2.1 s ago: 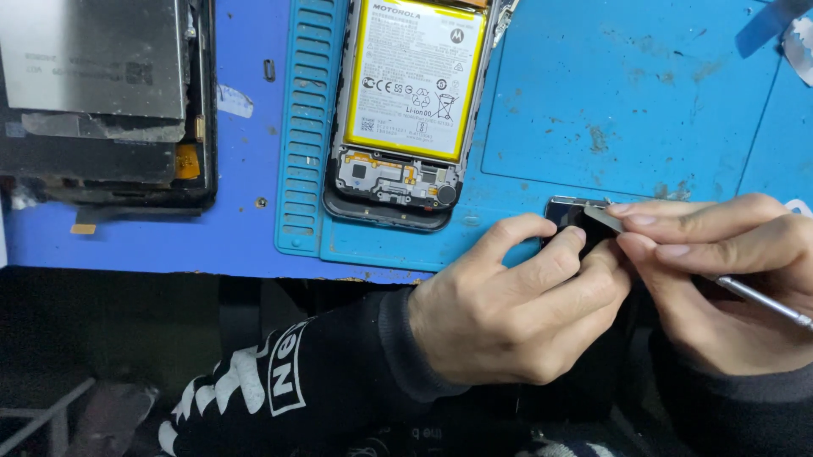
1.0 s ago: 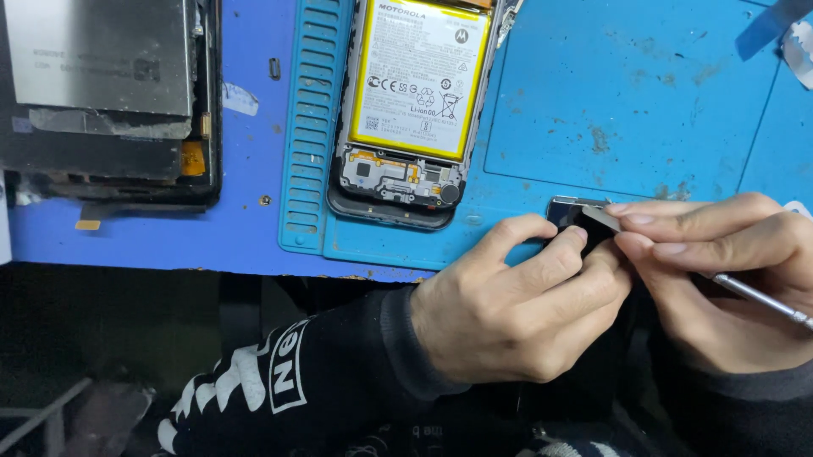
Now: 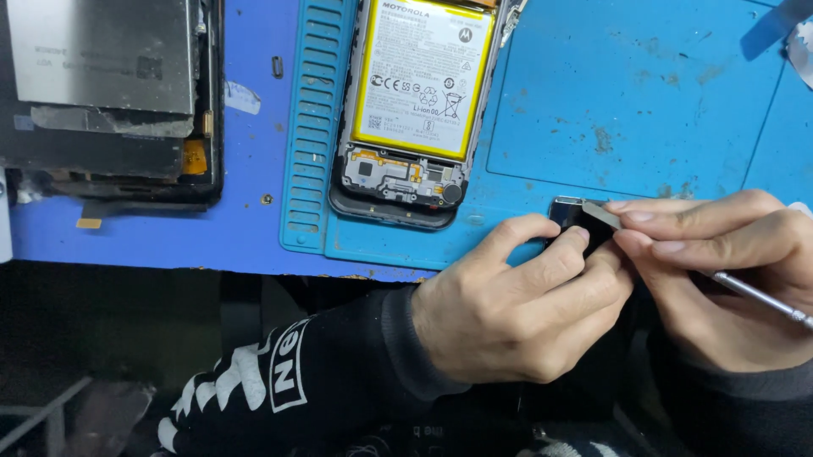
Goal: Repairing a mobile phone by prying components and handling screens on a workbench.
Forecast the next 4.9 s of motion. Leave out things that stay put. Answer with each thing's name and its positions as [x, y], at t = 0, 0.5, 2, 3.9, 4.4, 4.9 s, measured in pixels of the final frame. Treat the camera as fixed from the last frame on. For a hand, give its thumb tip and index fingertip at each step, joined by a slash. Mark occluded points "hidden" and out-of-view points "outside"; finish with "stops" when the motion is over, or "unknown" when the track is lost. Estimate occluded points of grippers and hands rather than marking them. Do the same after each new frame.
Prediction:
black phone screen panel: [591, 298] [592, 300] [591, 303] [610, 299] [616, 306] [631, 323]
silver-handled scalpel blade tool: [708, 270] [709, 273] [802, 263] hidden hidden hidden
left hand: [598, 306]/[621, 271] [597, 308]/[620, 274] [602, 305]/[630, 270] [568, 268]/[684, 237] [574, 277]/[688, 247] [608, 298]/[715, 265]
right hand: [628, 232]/[683, 257] [627, 233]/[683, 258] [741, 242]/[757, 258] unknown

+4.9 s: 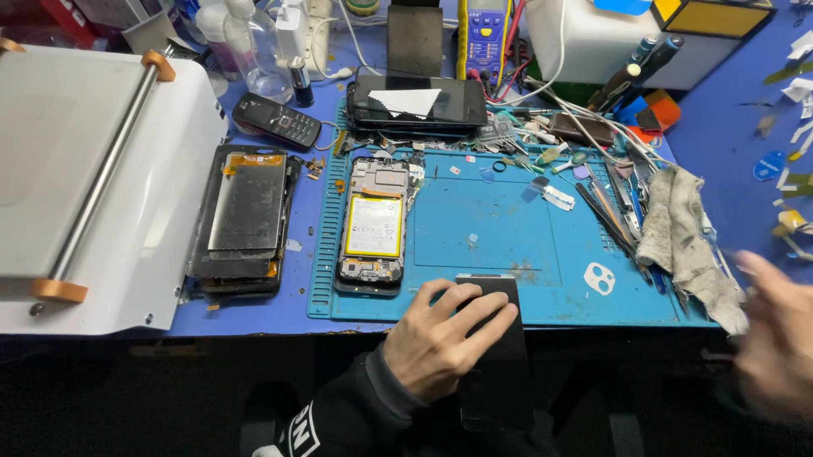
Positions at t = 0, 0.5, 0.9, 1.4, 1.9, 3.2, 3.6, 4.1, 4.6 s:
black phone screen panel: [493, 350] [495, 340] [532, 324] [544, 302] [520, 328] [526, 347] [527, 347] [551, 348] [553, 346]
silver-handled scalpel blade tool: hidden [642, 232] [661, 255] stops
left hand: [480, 341]/[508, 305] [497, 335]/[517, 307] [527, 318]/[553, 283] [482, 280]/[479, 226] [508, 281]/[512, 238] [498, 281]/[518, 288] [509, 284]/[500, 293] [500, 279]/[506, 291] [511, 294]/[506, 301]

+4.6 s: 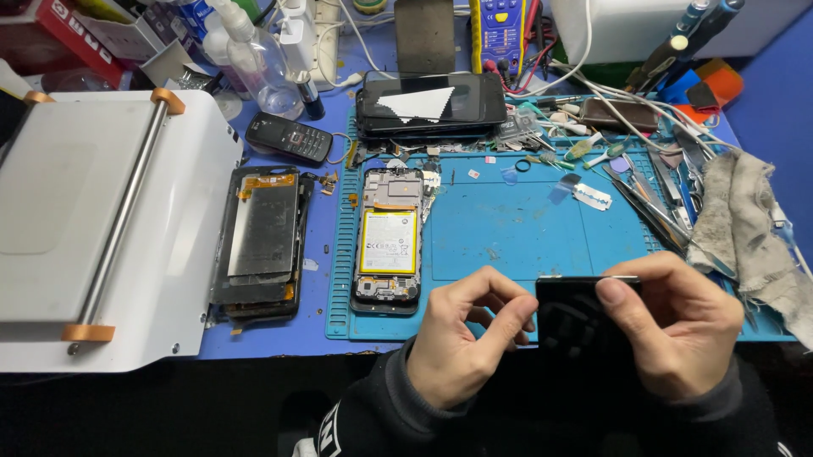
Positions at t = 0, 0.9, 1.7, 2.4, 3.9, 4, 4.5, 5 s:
black phone screen panel: [584, 358] [580, 360] [581, 354] [582, 358] [552, 357] [553, 357] [544, 366] [549, 361]
left hand: [530, 305]/[527, 312] [528, 307]/[527, 313] [524, 310]/[523, 304] [523, 305]/[527, 309] [511, 314]/[499, 322] [512, 315]/[500, 323] [504, 309]/[496, 318] [512, 319]/[501, 327]
right hand: [606, 288]/[611, 281] [603, 290]/[608, 288] [602, 278]/[602, 275] [580, 267]/[574, 257] [579, 303]/[586, 288] [581, 301]/[588, 288] [569, 314]/[576, 297] [582, 300]/[589, 291]

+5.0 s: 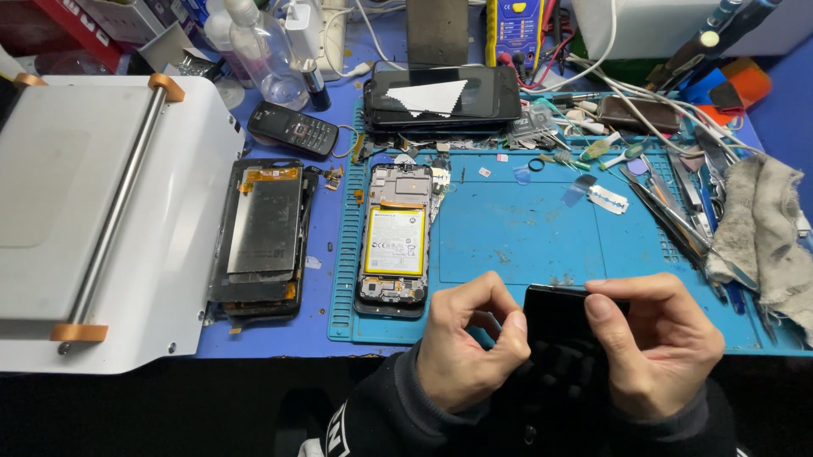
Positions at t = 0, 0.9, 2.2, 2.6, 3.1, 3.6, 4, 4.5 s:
black phone screen panel: [560, 362] [584, 335] [557, 356] [567, 339] [554, 353] [551, 361] [553, 357] [570, 344]
left hand: [524, 318]/[511, 326] [525, 315]/[518, 324] [524, 302]/[512, 309] [528, 307]/[513, 313] [525, 304]/[511, 311] [524, 301]/[511, 307] [525, 307]/[512, 312] [529, 312]/[513, 319]
right hand: [597, 300]/[604, 290] [624, 249]/[629, 253] [596, 294]/[603, 287] [612, 277]/[619, 277] [600, 292]/[608, 290] [593, 304]/[600, 297] [601, 297]/[607, 291] [616, 285]/[621, 286]

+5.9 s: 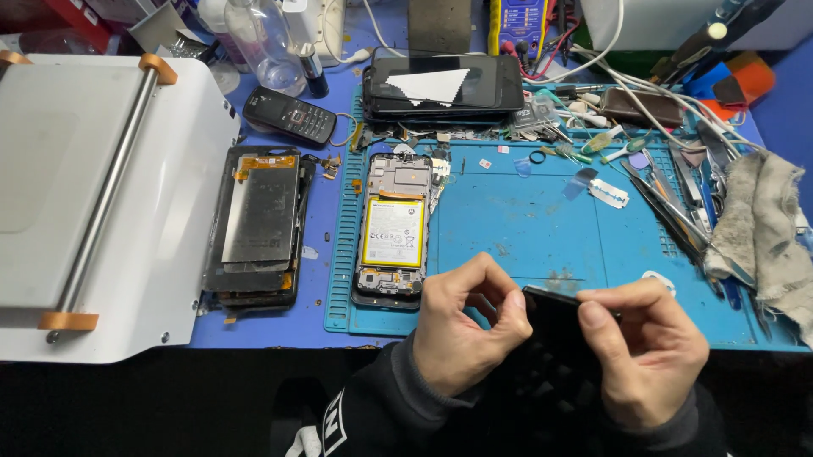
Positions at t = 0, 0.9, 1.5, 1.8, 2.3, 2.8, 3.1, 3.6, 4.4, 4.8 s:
black phone screen panel: [551, 358] [556, 347] [595, 341] [584, 342] [553, 351] [548, 354] [547, 350] [553, 347] [542, 354] [541, 357]
left hand: [526, 300]/[512, 305] [546, 297]/[514, 312] [528, 283]/[533, 273] [529, 281]/[534, 286] [523, 280]/[521, 274] [517, 281]/[509, 286] [518, 286]/[508, 290] [521, 290]/[510, 296] [518, 284]/[504, 288] [518, 284]/[504, 290]
right hand: [597, 301]/[603, 296] [588, 283]/[591, 274] [617, 244]/[615, 249] [606, 251]/[604, 248] [586, 290]/[596, 282] [583, 300]/[593, 292] [588, 297]/[596, 293] [598, 292]/[607, 292] [586, 303]/[597, 298] [584, 308]/[595, 302]

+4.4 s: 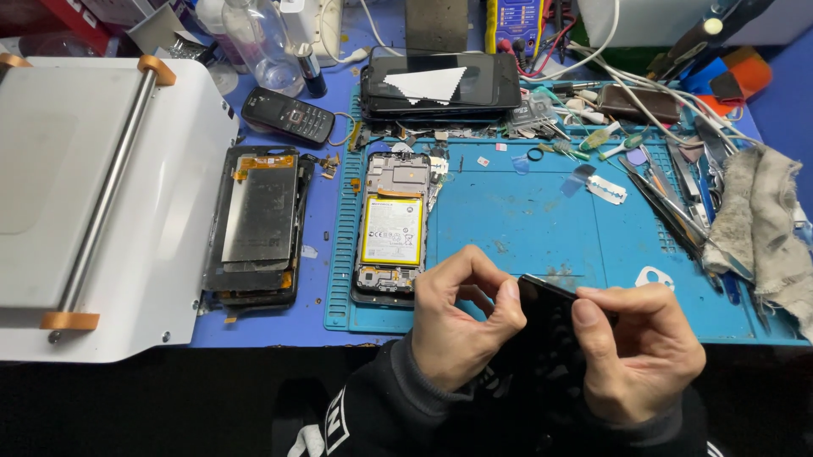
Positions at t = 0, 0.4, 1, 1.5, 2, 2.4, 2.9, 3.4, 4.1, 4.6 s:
black phone screen panel: [542, 355] [542, 359] [544, 354] [546, 356] [547, 356] [560, 344] [557, 345] [556, 346] [601, 326] [564, 345]
left hand: [518, 286]/[505, 290] [518, 286]/[504, 291] [518, 285]/[504, 290] [520, 286]/[504, 290] [522, 288]/[506, 292] [524, 293]/[507, 298] [523, 291]/[506, 297] [524, 292]/[507, 296] [528, 291]/[530, 302] [533, 285]/[526, 285]
right hand: [586, 304]/[597, 299] [585, 309]/[596, 303] [585, 302]/[592, 296] [586, 303]/[593, 299] [591, 304]/[599, 300] [600, 291]/[608, 287] [599, 291]/[609, 285] [601, 288]/[608, 286] [636, 234]/[634, 241] [591, 277]/[597, 274]

